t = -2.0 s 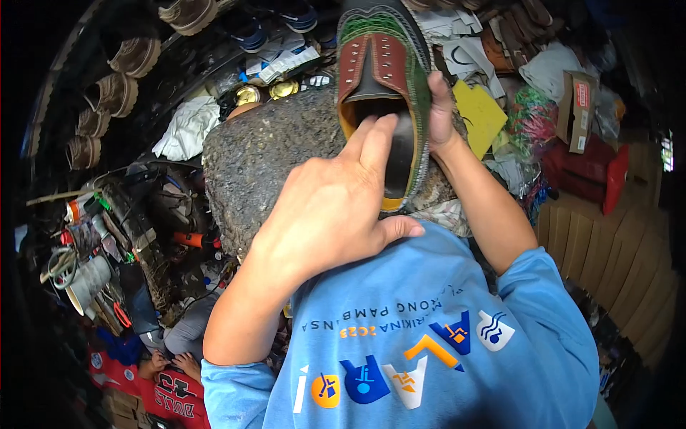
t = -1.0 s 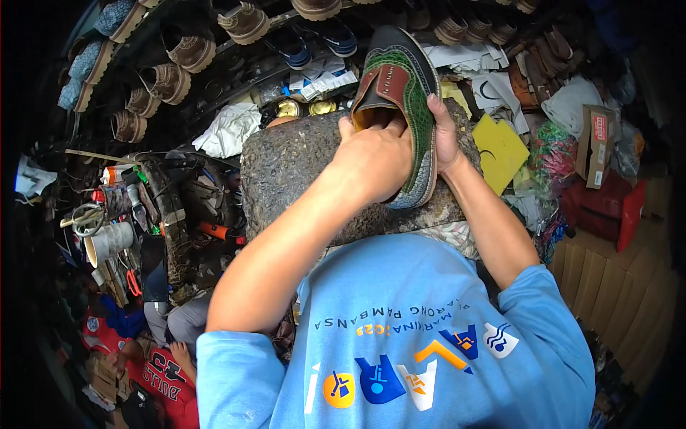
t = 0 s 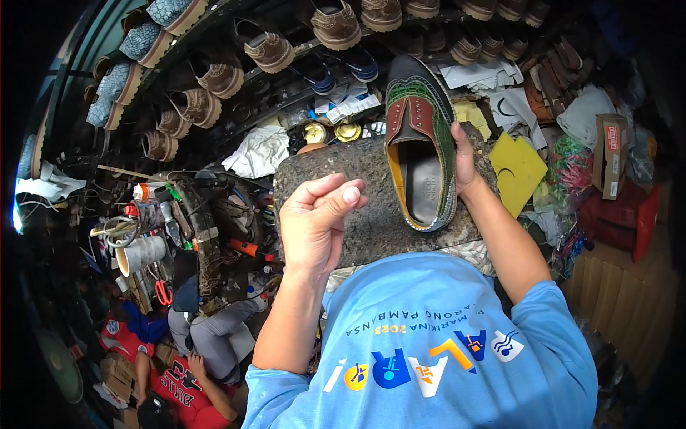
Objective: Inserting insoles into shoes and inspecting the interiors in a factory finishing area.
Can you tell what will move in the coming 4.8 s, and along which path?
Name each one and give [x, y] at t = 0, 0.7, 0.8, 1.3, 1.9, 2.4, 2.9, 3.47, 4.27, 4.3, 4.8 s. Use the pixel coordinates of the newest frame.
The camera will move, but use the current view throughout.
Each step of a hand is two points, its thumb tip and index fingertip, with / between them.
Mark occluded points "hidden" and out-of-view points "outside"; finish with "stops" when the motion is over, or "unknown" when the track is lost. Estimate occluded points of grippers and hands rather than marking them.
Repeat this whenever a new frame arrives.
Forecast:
green, brown and black brogue shoe: [420, 139] [432, 139] [429, 136] [430, 134] [434, 146] [417, 153] [419, 159] [421, 152] [408, 151] stops
left hand: [348, 191]/[339, 176] [464, 236]/[437, 185] [469, 222]/[445, 165] [460, 226]/[440, 173] [406, 222]/[434, 181] [378, 234]/[411, 204] [410, 274]/[430, 210] [407, 253]/[416, 220] [416, 235]/[414, 231] [414, 235]/[414, 232] [419, 240]/[419, 227]
right hand: [453, 118]/[411, 116] [475, 127]/[418, 120] [469, 123]/[414, 115] [477, 129]/[415, 120] [476, 131]/[420, 117] [451, 131]/[415, 125] [458, 140]/[421, 131] [454, 136]/[419, 129] [428, 192]/[426, 186] [428, 191]/[425, 185] [422, 185]/[422, 180]

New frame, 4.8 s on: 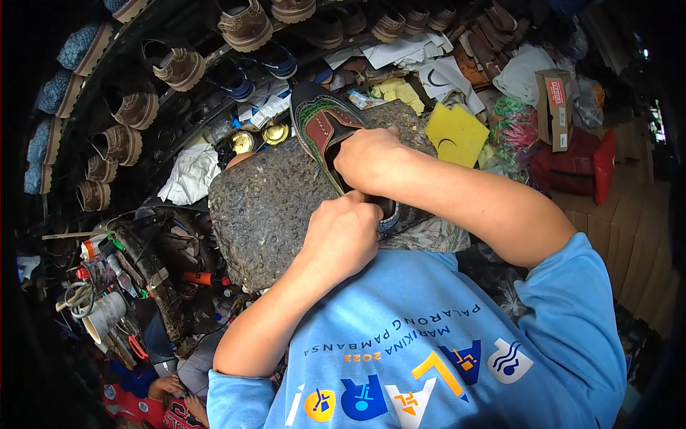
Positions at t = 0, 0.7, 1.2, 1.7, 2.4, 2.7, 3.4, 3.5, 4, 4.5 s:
green, brown and black brogue shoe: [334, 145] [349, 149] [340, 141] [348, 149] [354, 141] [364, 137] [345, 140] [342, 139] [376, 103] [407, 61]
left hand: [370, 236]/[367, 223] [361, 259]/[362, 252] [397, 254]/[340, 201] [351, 260]/[349, 233] [356, 267]/[359, 211] [255, 241]/[259, 215] [359, 193]/[357, 184] [358, 198]/[356, 186] [244, 243]/[240, 233] [376, 263]/[321, 224]
right hand: [360, 178]/[360, 173] [402, 109]/[347, 122] [392, 127]/[332, 130] [389, 150]/[344, 131] [409, 140]/[343, 124] [434, 116]/[338, 122] [399, 118]/[329, 122] [398, 118]/[328, 127] [475, 98]/[356, 68] [493, 60]/[374, 30]

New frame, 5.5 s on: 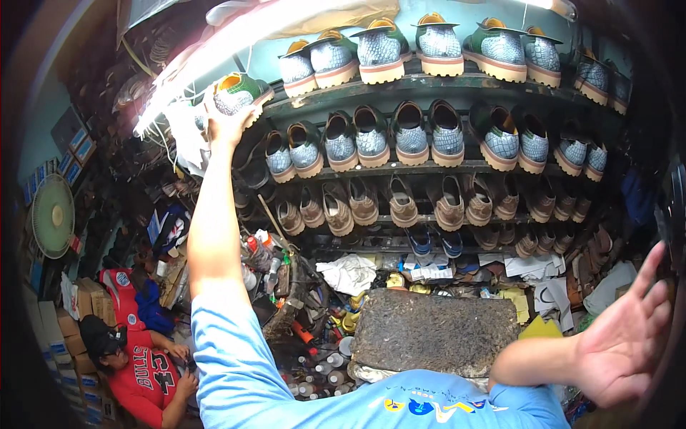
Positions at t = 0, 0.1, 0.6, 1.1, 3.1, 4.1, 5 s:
green, brown and black brogue shoe: [297, 70] [297, 70] [297, 70] [302, 72] [470, 316] [459, 324] [476, 320]
small flat gray sheet: hidden hidden hidden hidden [504, 317] [380, 348] [380, 348]
left hand: [250, 106]/[217, 89] [254, 99]/[223, 82] [286, 41]/[281, 49] [284, 44]/[286, 51] [500, 412]/[528, 347] [459, 381]/[468, 365] [438, 379]/[441, 372]

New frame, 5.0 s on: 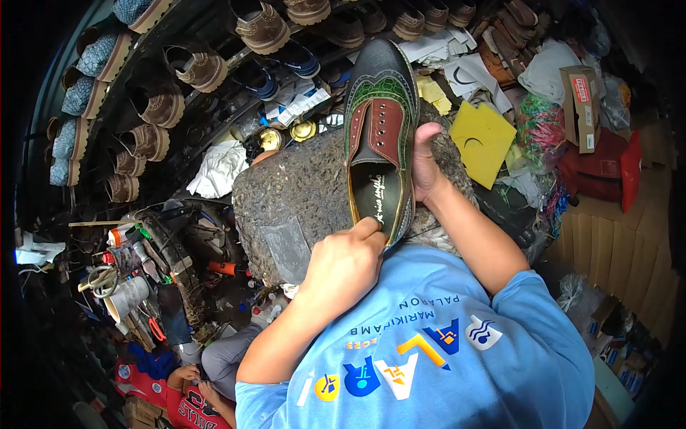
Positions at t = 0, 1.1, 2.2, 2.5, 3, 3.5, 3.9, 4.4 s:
green, brown and black brogue shoe: [379, 148] [364, 145] [368, 142] [363, 137] [367, 138] [372, 151] [360, 150] [387, 146]
left hand: [375, 256]/[372, 247] [343, 213]/[340, 203] [370, 196]/[380, 175] [375, 169]/[371, 165] [356, 184]/[351, 190] [316, 198]/[352, 159] [365, 243]/[370, 213] [393, 269]/[398, 240]
right hand: [441, 124]/[361, 119] [398, 216]/[397, 210] [421, 224]/[416, 211] [401, 237]/[396, 226] [396, 238]/[398, 230] [401, 237]/[400, 228] [416, 222]/[400, 205] [453, 114]/[384, 119]

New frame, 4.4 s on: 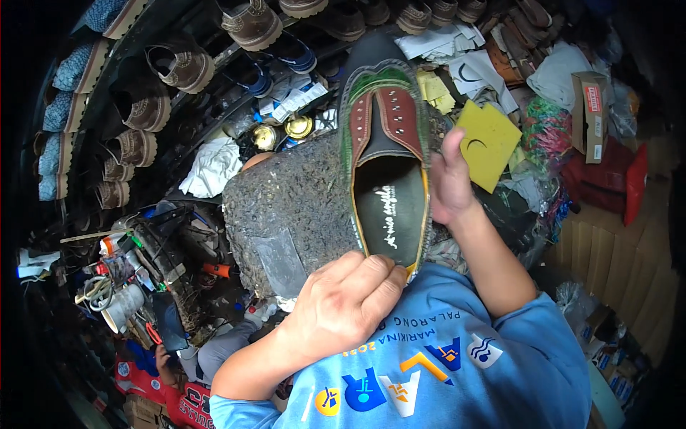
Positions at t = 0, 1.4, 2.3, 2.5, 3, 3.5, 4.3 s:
green, brown and black brogue shoe: [386, 159] [394, 146] [393, 146] [397, 150] [386, 161] [403, 193] [398, 187]
left hand: [388, 294]/[394, 266] [350, 302]/[368, 243] [351, 268]/[362, 232] [334, 263]/[333, 254] [360, 253]/[354, 245] [398, 211]/[420, 199] [417, 196]/[424, 181]
right hand: [461, 128]/[384, 126] [455, 135]/[373, 117] [453, 136]/[373, 115] [459, 138]/[374, 118] [443, 115]/[347, 145] [417, 128]/[407, 150] [429, 246]/[469, 203]

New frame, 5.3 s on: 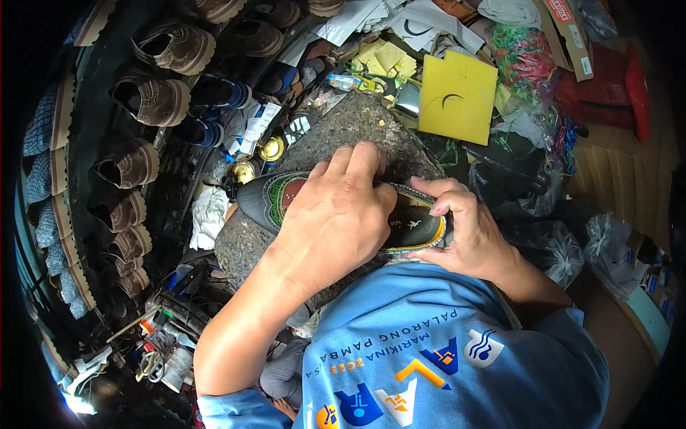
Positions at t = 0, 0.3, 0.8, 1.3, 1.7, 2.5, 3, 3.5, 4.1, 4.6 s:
green, brown and black brogue shoe: [343, 211] [349, 213] [348, 210] [334, 208] [353, 209] [342, 211] [334, 208] [335, 209] [328, 171] [304, 179]
left hand: [373, 215]/[371, 203] [362, 230]/[367, 216] [383, 217]/[382, 201] [401, 224]/[388, 219] [369, 229]/[363, 221] [356, 293]/[366, 249] [402, 259]/[403, 219] [394, 283]/[389, 245] [348, 283]/[353, 266] [272, 315]/[257, 309]
right hand: [412, 255]/[432, 207] [412, 257]/[431, 212] [413, 253]/[432, 204] [415, 254]/[436, 210] [414, 254]/[439, 214] [415, 257]/[437, 213] [430, 245]/[435, 209] [445, 243]/[448, 235] [382, 133]/[370, 123] [358, 146]/[291, 134]

